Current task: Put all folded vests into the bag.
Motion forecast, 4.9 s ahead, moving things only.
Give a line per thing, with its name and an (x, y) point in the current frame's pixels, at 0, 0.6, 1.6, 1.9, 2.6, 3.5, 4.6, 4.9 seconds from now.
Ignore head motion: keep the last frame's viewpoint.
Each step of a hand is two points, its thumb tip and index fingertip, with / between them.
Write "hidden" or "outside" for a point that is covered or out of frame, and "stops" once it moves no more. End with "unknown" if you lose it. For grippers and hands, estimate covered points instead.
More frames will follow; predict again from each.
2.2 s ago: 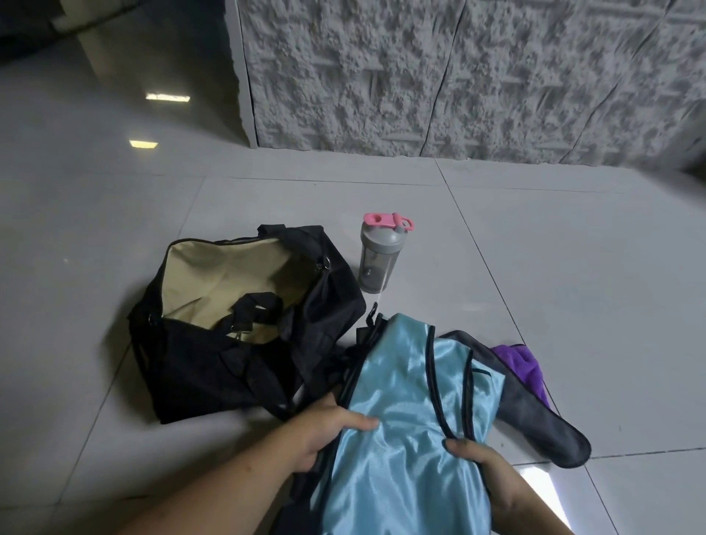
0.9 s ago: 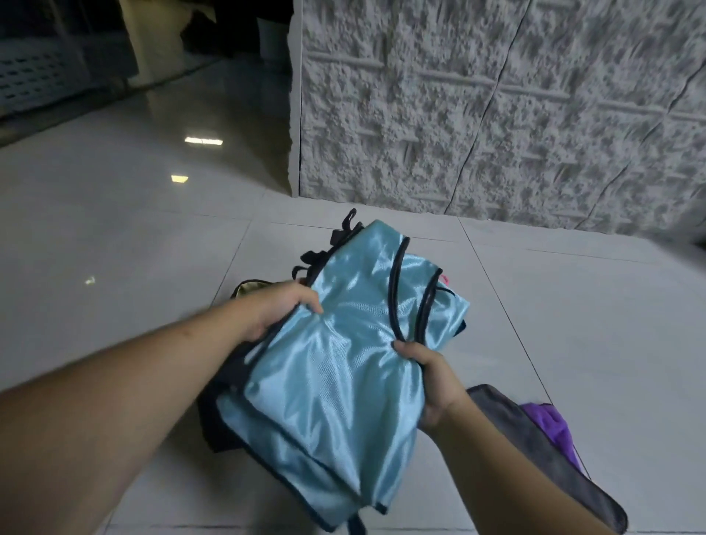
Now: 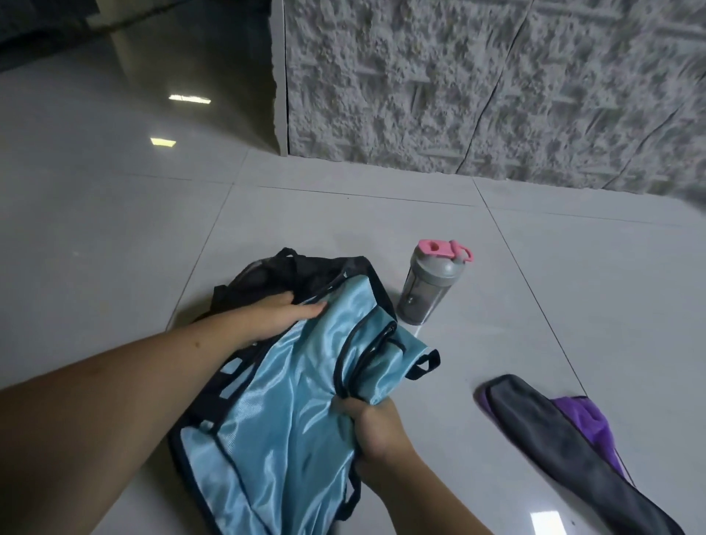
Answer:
light blue vests with black trim: (298, 414) (287, 412) (289, 425) (307, 474) outside (372, 523) (378, 506) (372, 498)
black duffel bag: (281, 292) (281, 292) (293, 360) (313, 406) (376, 473) (392, 462) (383, 463) (371, 454)
left hand: (332, 303)/(300, 299) (342, 302)/(322, 271) (282, 346)/(273, 345) (300, 383)/(294, 379) (348, 423)/(338, 430) (346, 414)/(342, 422) (370, 375)/(428, 348) (369, 360)/(364, 358)
right hand: (333, 421)/(330, 388) (325, 391)/(321, 372) (303, 405)/(323, 399) (328, 449)/(353, 439) outside/(405, 500) (441, 437)/(432, 434) (390, 465)/(392, 454) (391, 454)/(391, 450)

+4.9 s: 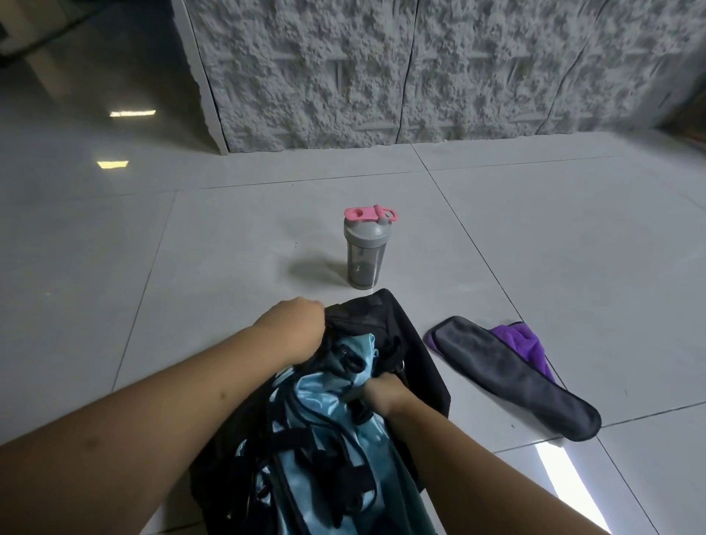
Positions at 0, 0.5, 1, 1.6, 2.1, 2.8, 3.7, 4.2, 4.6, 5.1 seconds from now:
light blue vests with black trim: (336, 441) (344, 435) (372, 421) (351, 431) (327, 407) (321, 416) (281, 424) (251, 440) (241, 430) (236, 426)
black duffel bag: (325, 403) (323, 403) (359, 417) (353, 419) (341, 400) (342, 414) (341, 415) (337, 410) stops
left hand: (311, 323)/(309, 323) (275, 385)/(309, 352) (279, 396)/(312, 372) (289, 399)/(314, 343) (337, 423)/(371, 352) (331, 405)/(370, 354) (275, 444)/(263, 439) (245, 399)/(257, 396) (221, 410)/(227, 401) (240, 381)/(223, 385)
right hand: (348, 401)/(350, 399) (383, 382)/(372, 389) (418, 360)/(398, 368) (377, 391)/(366, 401) (389, 424)/(385, 441) (376, 516)/(353, 522) (319, 423)/(303, 394) (315, 443)/(277, 376) (302, 445)/(268, 379) (267, 423)/(276, 383)

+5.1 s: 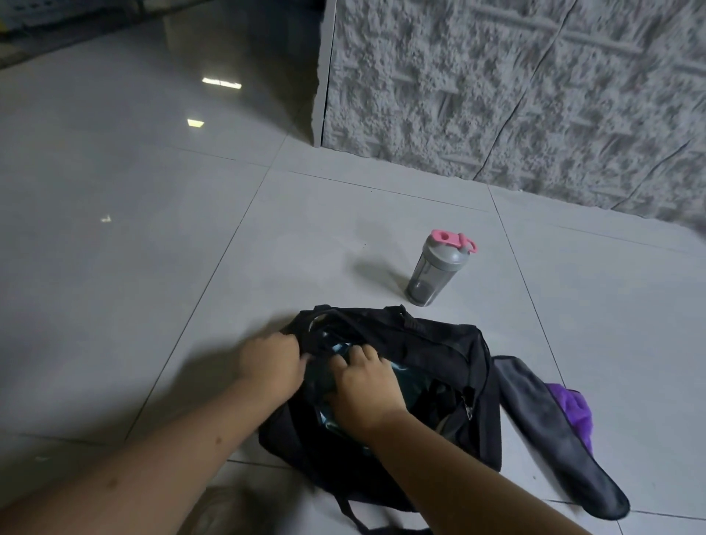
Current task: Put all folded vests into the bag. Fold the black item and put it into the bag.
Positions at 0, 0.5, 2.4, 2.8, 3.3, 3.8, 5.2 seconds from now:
light blue vests with black trim: (364, 381) (361, 365) (524, 374) (611, 384) outside stops
black duffel bag: (384, 403) (383, 392) (423, 398) (436, 408) stops
black and purple towel: (560, 432) (560, 432) (560, 432) (547, 426) (541, 408) (555, 266) (523, 272)
left hand: (307, 350)/(289, 349) (322, 320)/(309, 322) (441, 407)/(443, 384) (461, 408)/(454, 393) (462, 401)/(468, 380) (512, 227)/(497, 198) (424, 171)/(431, 153)
right hand: (323, 394)/(336, 362) (329, 390)/(335, 349) (455, 400)/(448, 396) (524, 363)/(526, 361) (547, 369)/(542, 368) (584, 186)/(576, 199) (628, 204)/(643, 187)

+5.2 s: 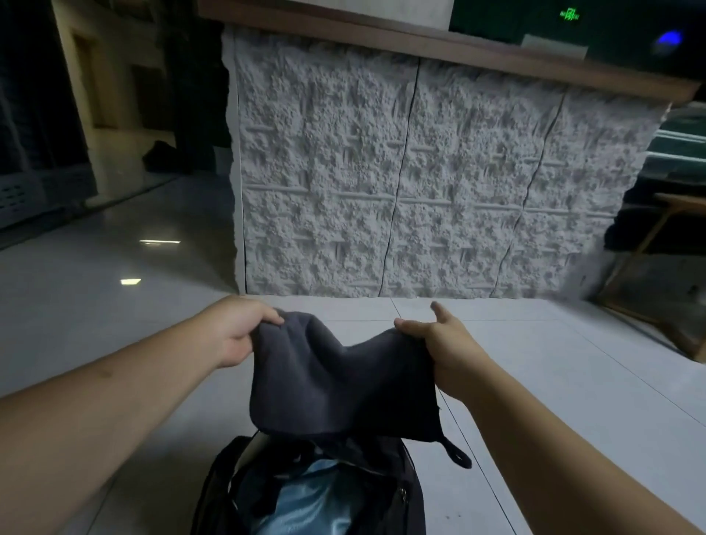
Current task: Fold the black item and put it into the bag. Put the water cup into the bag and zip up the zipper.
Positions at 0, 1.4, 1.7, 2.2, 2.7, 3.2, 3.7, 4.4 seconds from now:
black and purple towel: (344, 381) (346, 363) (343, 386) (351, 386) (321, 443) (312, 533) (308, 531) (319, 524)
left hand: (277, 328)/(285, 314) (286, 309)/(292, 317) (324, 325)/(326, 341) (348, 354)/(351, 343) (302, 417)/(314, 420) outside/(290, 510) (279, 493)/(282, 458) (302, 477)/(303, 464)
right hand: (395, 325)/(418, 308) (419, 318)/(416, 329) (380, 336)/(380, 347) (373, 305)/(358, 325) (351, 437)/(343, 445) (340, 525)/(338, 515) (332, 516)/(337, 518) (346, 500)/(344, 487)

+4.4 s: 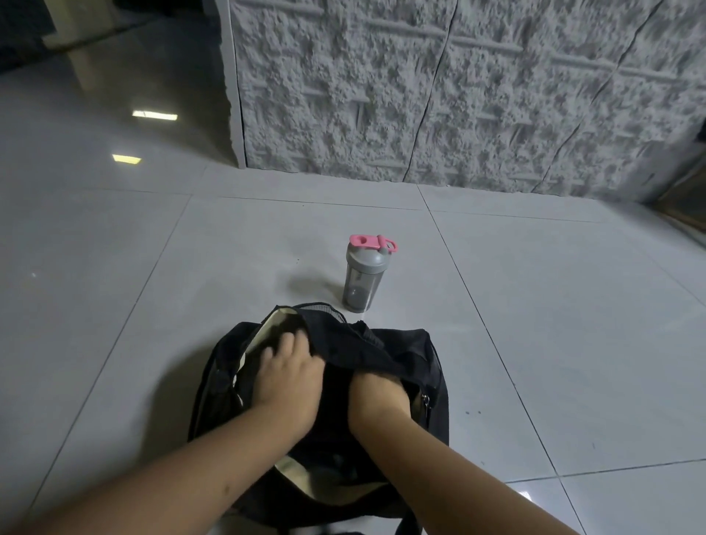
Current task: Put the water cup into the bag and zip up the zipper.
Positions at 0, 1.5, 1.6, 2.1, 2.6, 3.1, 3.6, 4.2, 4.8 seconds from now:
black duffel bag: (323, 419) (335, 386) (332, 388) (308, 410) (309, 425) (308, 428) (309, 404) (297, 414) (313, 416)
black and purple towel: (334, 419) (315, 408) stops
gray shaker cup with pink lid: (366, 272) (356, 275) (353, 277) (250, 275) (238, 305) (211, 340) (203, 352) (181, 370) (179, 369)
left hand: (315, 371)/(315, 356) (338, 328)/(331, 302) (339, 330)/(334, 304) (298, 368)/(305, 330) (217, 372)/(217, 367) (185, 386)/(188, 392) (204, 371)/(186, 388) (227, 401)/(220, 369) (218, 389)/(193, 329)
right hand: (364, 396)/(361, 382) (336, 270)/(364, 247) (341, 272)/(365, 250) (250, 266)/(286, 217) (248, 284)/(281, 258) (228, 324)/(258, 304) (195, 367)/(239, 338) (164, 350)/(222, 324) (244, 374)/(249, 387)

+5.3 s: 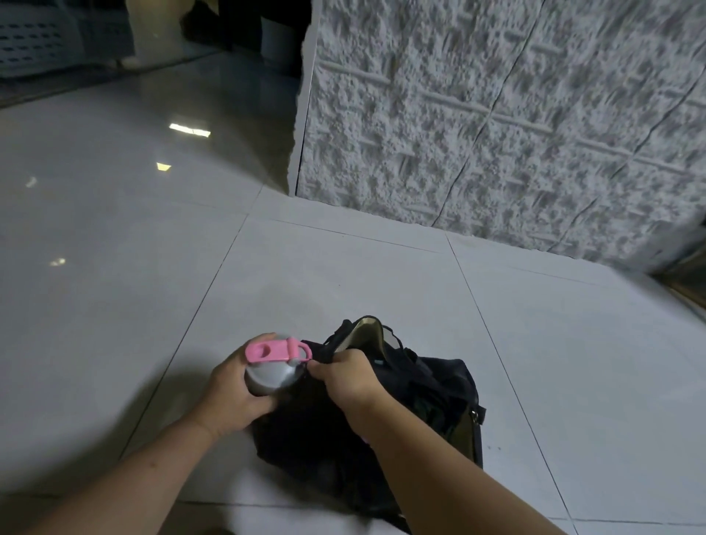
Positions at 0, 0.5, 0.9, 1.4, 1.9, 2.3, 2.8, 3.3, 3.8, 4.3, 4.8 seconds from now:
black duffel bag: (370, 421) (376, 428) (387, 432) (382, 425) (393, 429) (393, 431) (394, 429) (390, 428) (391, 429) (389, 430) (388, 438)
gray shaker cup with pink lid: (276, 370) (266, 391) stops
left hand: (287, 400)/(281, 343) (326, 307)/(323, 295) (451, 416)/(451, 424) (451, 420)/(473, 415) (486, 423)/(483, 410) (478, 392)/(460, 396) (440, 388)/(429, 402) (403, 382)/(402, 392) (376, 377)/(372, 392) (380, 376)/(371, 380) (348, 384)/(344, 379)
right hand: (308, 367)/(309, 378) (342, 372)/(338, 356) (468, 377)/(453, 369) (476, 422)/(471, 429) (489, 424)/(486, 430) (488, 420)/(493, 425) (496, 413)/(497, 426) (515, 412)/(529, 427) (514, 414)/(521, 425) (389, 412)/(379, 391) (406, 412)/(408, 418)

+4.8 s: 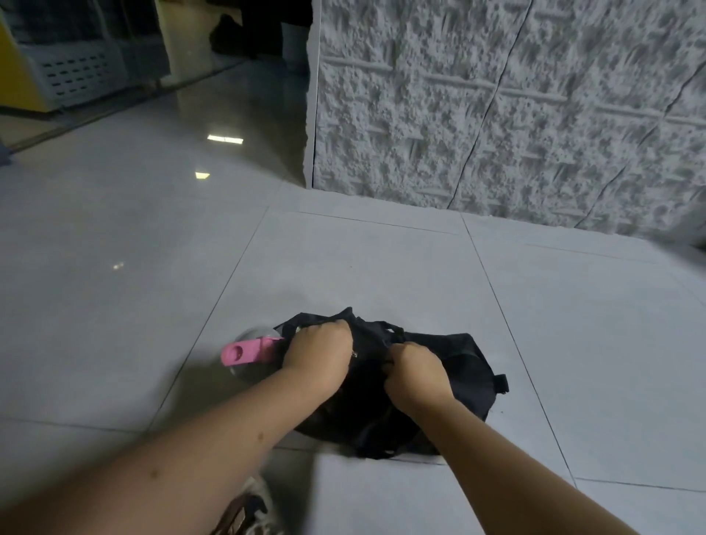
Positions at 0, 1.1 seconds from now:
left hand: (339, 340)/(337, 336) (256, 336)/(262, 338)
right hand: (393, 365)/(394, 369) (410, 359)/(409, 363)

